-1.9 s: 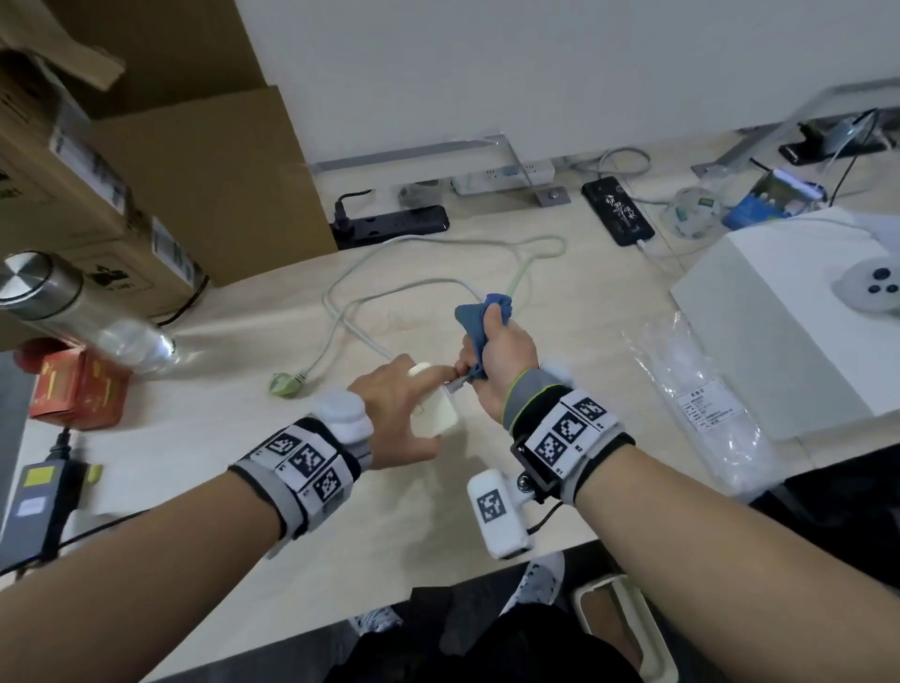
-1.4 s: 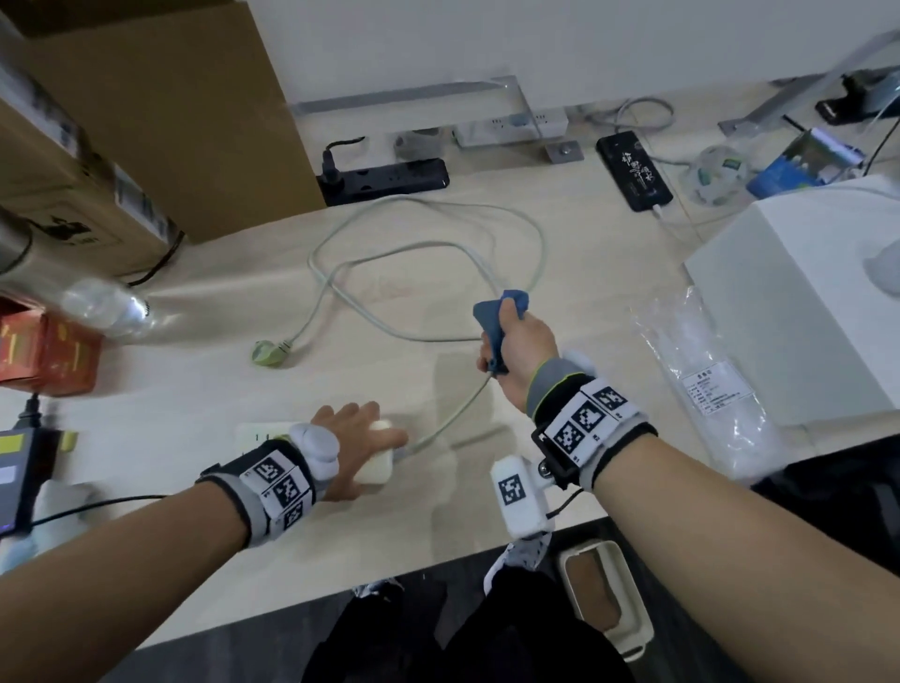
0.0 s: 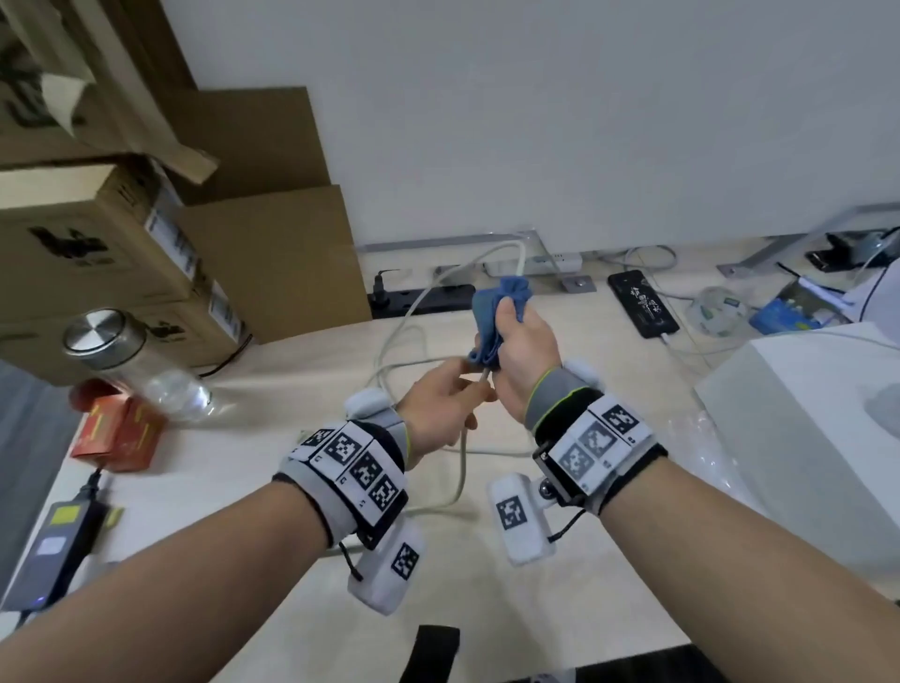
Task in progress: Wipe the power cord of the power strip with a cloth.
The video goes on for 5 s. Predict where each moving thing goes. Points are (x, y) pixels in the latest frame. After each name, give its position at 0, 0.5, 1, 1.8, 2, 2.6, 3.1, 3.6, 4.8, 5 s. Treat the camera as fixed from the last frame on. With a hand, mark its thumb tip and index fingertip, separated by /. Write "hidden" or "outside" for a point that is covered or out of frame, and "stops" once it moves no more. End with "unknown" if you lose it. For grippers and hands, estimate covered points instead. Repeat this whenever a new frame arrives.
grey power cord with plug: (408, 327) (442, 350) (524, 230) (439, 295) (433, 311) (433, 258) (449, 287) (478, 277) (490, 267) (483, 279)
blue cloth: (495, 314) (509, 283) (459, 282) (551, 255) (487, 240) (535, 211) (496, 254) (593, 239) (530, 236) (520, 254)
left hand: (485, 382)/(492, 380) (398, 355)/(379, 411) (427, 326)/(441, 332) (351, 297)/(308, 332) (396, 305)/(400, 319) (374, 250)/(340, 303) (427, 265)/(429, 292) (407, 248)/(392, 307) (492, 234)/(466, 296) (473, 260)/(431, 312)
right hand: (507, 302)/(489, 306) (521, 265)/(515, 269) (470, 267)/(456, 263) (558, 239)/(557, 235) (497, 223)/(480, 219) (553, 188)/(526, 198) (509, 233)/(489, 243) (608, 241)/(609, 233) (544, 210)/(524, 225) (544, 230)/(537, 240)

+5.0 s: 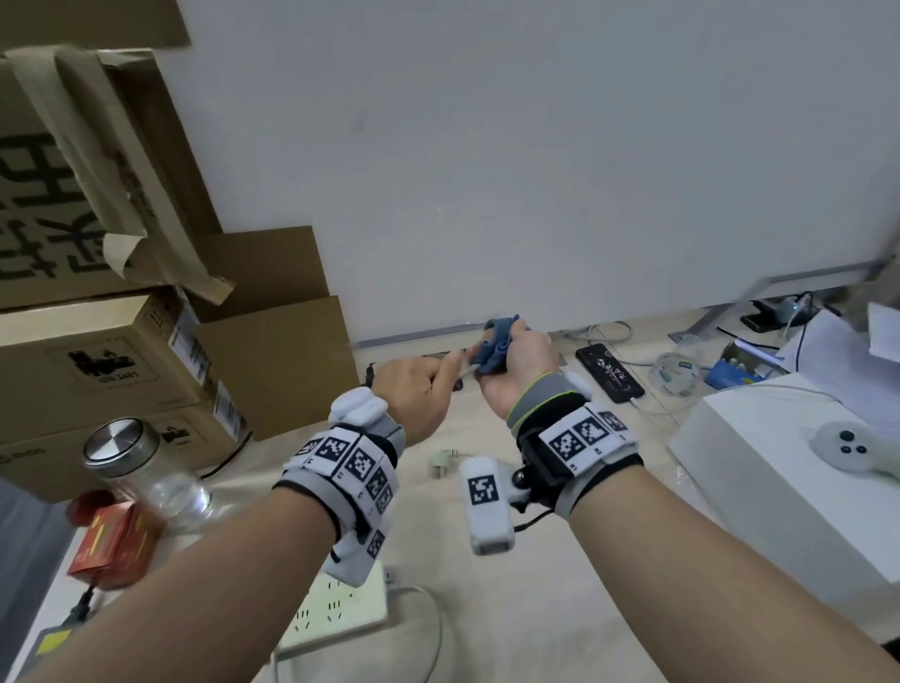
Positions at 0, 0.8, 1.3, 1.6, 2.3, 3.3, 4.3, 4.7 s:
grey power cord with plug: (467, 366) (449, 358) (414, 377) (391, 406) (433, 385) (436, 489) (430, 615) (476, 351)
blue cloth: (495, 344) (479, 336) (475, 339) (504, 331) (460, 355) (453, 385) (472, 334) (510, 324)
left hand: (458, 352)/(427, 396) (445, 339)/(430, 394) (380, 376)/(340, 407) (335, 397)/(310, 432) (429, 380)/(393, 417) (436, 383)/(468, 430) (469, 372)/(477, 385) (475, 363)/(476, 379)
right hand: (512, 323)/(507, 332) (494, 317)/(473, 333) (489, 325)/(480, 326) (514, 319)/(492, 327) (470, 331)/(461, 343) (453, 364)/(439, 383) (460, 334)/(457, 315) (542, 288)/(479, 299)

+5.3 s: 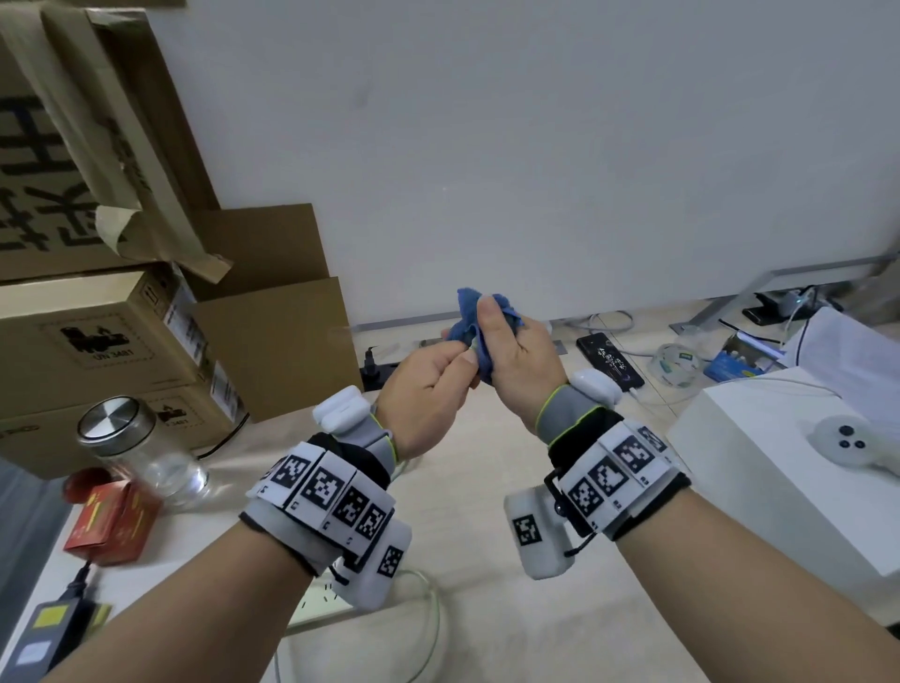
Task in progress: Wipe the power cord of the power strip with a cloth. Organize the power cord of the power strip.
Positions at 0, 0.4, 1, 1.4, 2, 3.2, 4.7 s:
grey power cord with plug: (433, 606) (391, 472) (428, 616) (432, 616) (435, 625) (326, 492) (263, 501)
blue cloth: (481, 327) (474, 343) (503, 332) (486, 342) (512, 340) (528, 379) (201, 596)
left hand: (473, 351)/(467, 390) (459, 355)/(440, 383) (483, 351)/(472, 406) (483, 373)/(480, 391) (492, 390)/(477, 384) (501, 445)/(497, 455) (147, 607)/(158, 581)
right hand: (480, 296)/(459, 339) (456, 361)/(455, 332) (501, 306)/(483, 334) (482, 320)/(469, 297) (527, 305)/(490, 324) (523, 359)/(512, 388) (166, 600)/(173, 574)

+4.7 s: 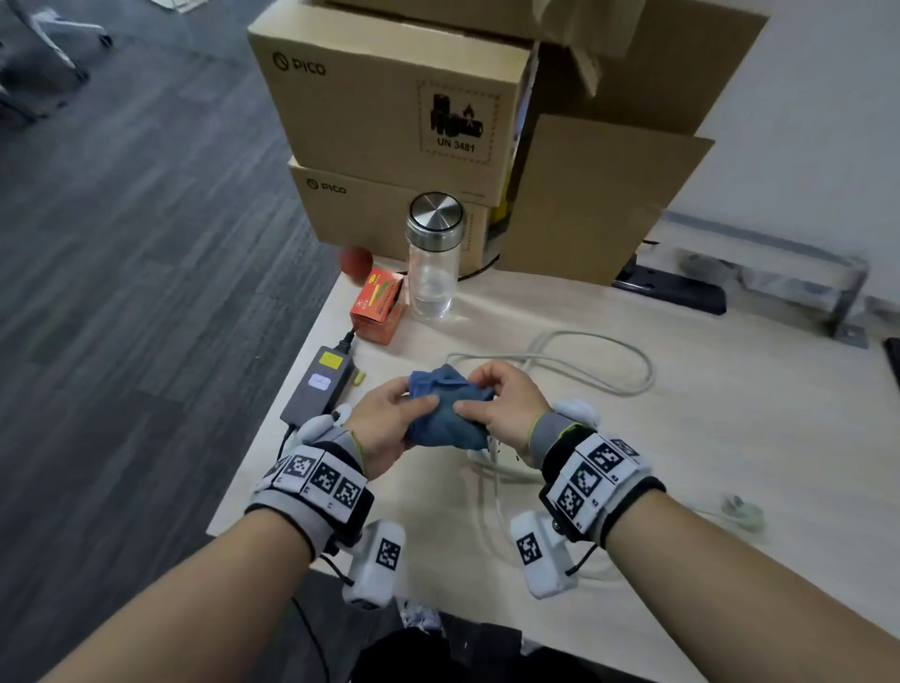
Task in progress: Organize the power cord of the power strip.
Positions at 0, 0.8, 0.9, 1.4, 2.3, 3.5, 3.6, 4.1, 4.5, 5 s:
white power strip: hidden (518, 446) (542, 456) (550, 456) (669, 459) (675, 470) (728, 513) (792, 643) (782, 639) (782, 639)
grey power cord with plug: (541, 360) (541, 360) (541, 360) (622, 501) (670, 380) (749, 315) (773, 319) (668, 460) (680, 456) (687, 375)
blue cloth: (447, 408) (400, 395) stops
left hand: (439, 405)/(441, 385) (490, 416)/(489, 399) (527, 430)/(528, 405) (527, 481)/(561, 431) (731, 451)/(684, 420) (714, 329)/(714, 342) (719, 318)/(720, 333) (648, 364)/(654, 370) (630, 355)/(629, 360) (576, 321)/(586, 319)
right hand: (457, 408)/(467, 389) (548, 426)/(552, 413) (586, 447)/(592, 432) (663, 522)/(659, 520) (788, 487)/(774, 476) (700, 487)/(764, 436) (761, 513)/(837, 478) (874, 544)/(895, 538) (815, 485)/(784, 453) (887, 364)/(874, 368)

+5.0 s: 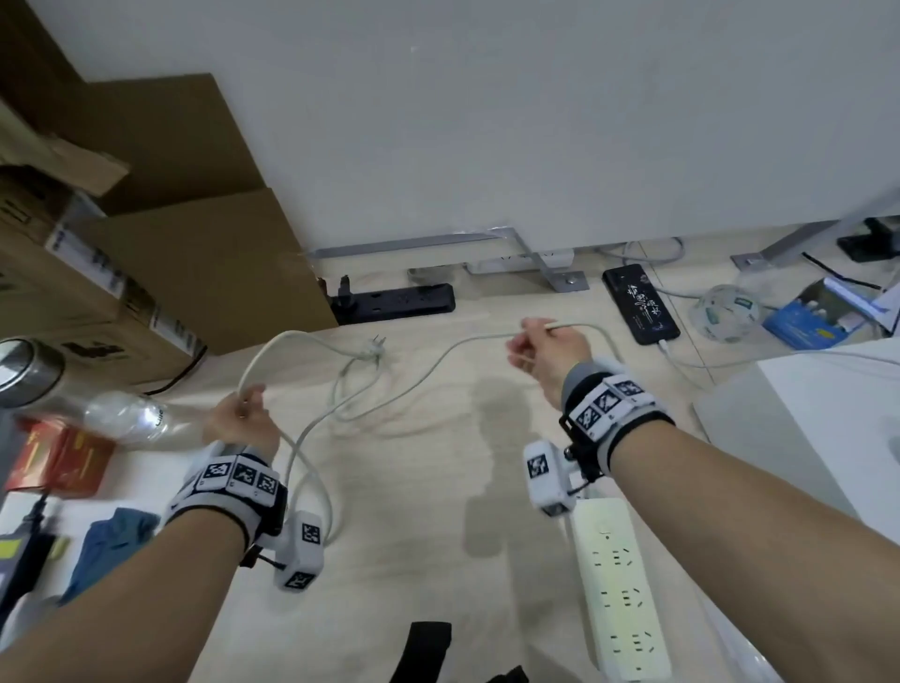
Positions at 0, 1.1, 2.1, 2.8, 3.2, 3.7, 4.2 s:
grey power cord with plug: (387, 400) (456, 302) (491, 301) (491, 301) (491, 301) (491, 301) (500, 283)
white zip tie: hidden hidden hidden (552, 326) (546, 313) (511, 326) (527, 287)
left hand: (248, 397)/(263, 389) (418, 348)/(418, 364) (474, 375)/(444, 341) (538, 314)/(540, 316) (548, 326)/(548, 330) (512, 333)/(518, 334) (518, 299)/(526, 288)
right hand: (524, 326)/(517, 334) (601, 441)/(608, 433) (657, 455)/(665, 454) (555, 262)/(548, 266) (548, 293)/(544, 302) (565, 268)/(561, 265) (550, 259)/(550, 261)

